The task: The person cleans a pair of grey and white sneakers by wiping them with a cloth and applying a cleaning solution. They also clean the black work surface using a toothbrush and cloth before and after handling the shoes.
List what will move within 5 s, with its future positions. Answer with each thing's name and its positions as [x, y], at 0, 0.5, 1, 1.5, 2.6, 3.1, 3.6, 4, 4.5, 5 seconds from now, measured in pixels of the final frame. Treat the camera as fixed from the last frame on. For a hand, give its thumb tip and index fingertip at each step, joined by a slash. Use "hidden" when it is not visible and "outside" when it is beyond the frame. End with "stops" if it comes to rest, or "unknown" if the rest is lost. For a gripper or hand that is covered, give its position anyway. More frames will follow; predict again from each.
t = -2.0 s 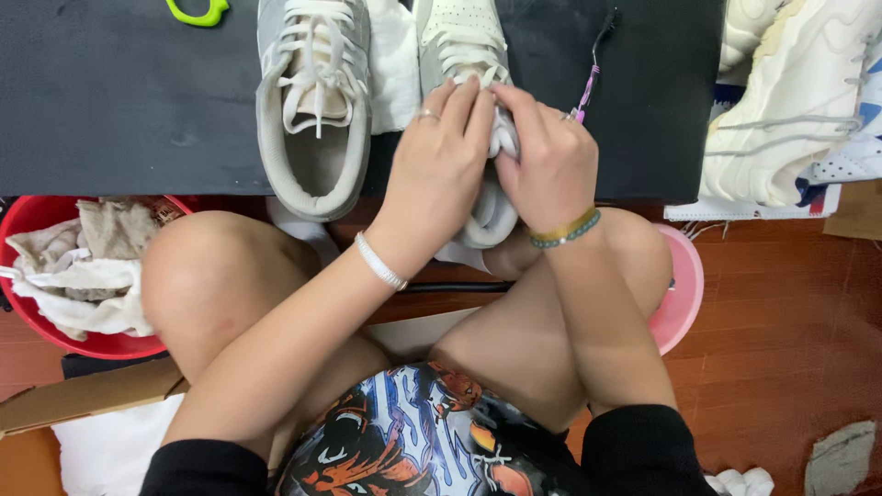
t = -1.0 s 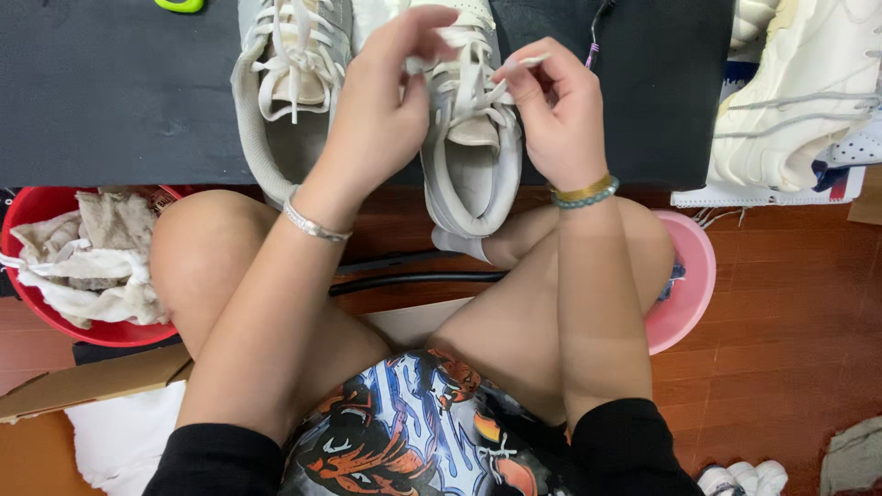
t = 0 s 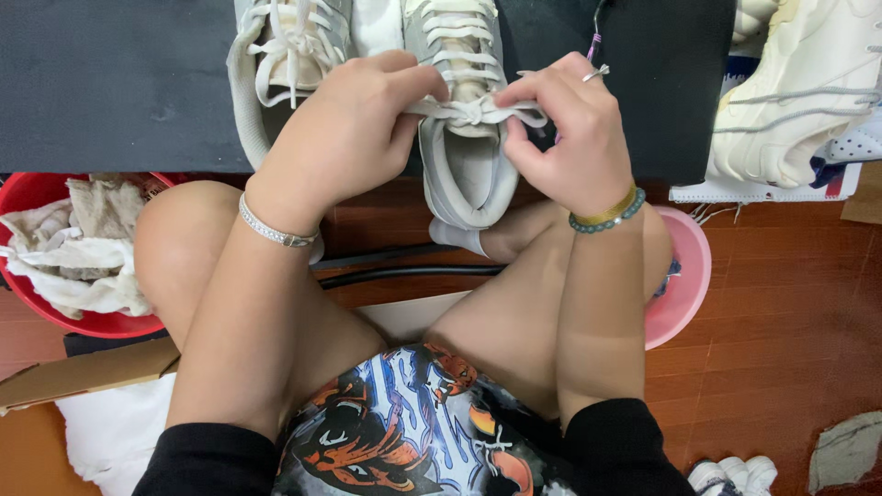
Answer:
grey and white sneaker: [462, 99] [465, 98] [460, 98] [461, 103] [435, 103] [435, 103] [464, 86] [463, 77] [464, 66] [465, 58]
white spray bottle with teal trigger: hidden hidden [538, 437] [549, 468] [454, 337] [474, 300] [484, 302] [486, 292] [490, 305] [519, 284]
left hand: [409, 115]/[436, 97] [402, 132]/[397, 135] [434, 148]/[409, 113] [525, 469]/[565, 460] [406, 331]/[468, 381] [403, 199]/[402, 173] [474, 62]/[472, 57] [480, 63]/[474, 60] [489, 39]/[483, 37] [491, 26]/[482, 32]
right hand: [520, 115]/[509, 103] [528, 61]/outside [519, 81]/[530, 23] [532, 64]/[527, 23] [496, 339]/[466, 251] [493, 211]/[479, 196] [502, 178]/[479, 180] [493, 180]/[485, 183] [493, 190]/[490, 196] [523, 152]/[514, 171]

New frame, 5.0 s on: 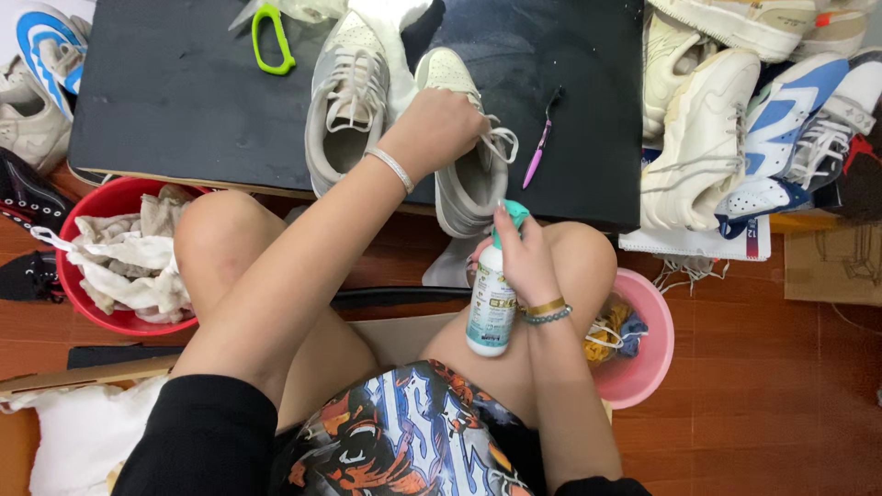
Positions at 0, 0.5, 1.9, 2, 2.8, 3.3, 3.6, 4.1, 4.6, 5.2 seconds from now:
grey and white sneaker: [460, 146] [452, 159] [466, 108] stops
grey and white sneaker: [347, 99] [347, 99] [347, 99] [348, 134] [363, 128] [368, 137] [370, 136] [374, 132] stops
white spray bottle with teal trigger: [495, 284] [524, 225] [510, 254] [492, 273] [402, 329] [388, 192] [401, 180] [402, 194] [396, 201] [451, 172]
left hand: [477, 129]/[471, 133] [480, 128]/[489, 120] [409, 95]/[433, 67] [333, 95]/[352, 77] [349, 120]/[342, 116] [352, 119]/[357, 106] [356, 118]/[358, 109] [359, 116]/[354, 114] [360, 118]/[353, 116] [367, 162]/[351, 80]
right hand: [498, 206]/[492, 222] [479, 207]/[509, 184] [510, 190]/[512, 196] [503, 201]/[488, 215] [437, 264]/[416, 284] [358, 209]/[390, 169] [363, 194]/[396, 154] [366, 188]/[404, 171] [361, 192]/[393, 175] [485, 137]/[484, 112]

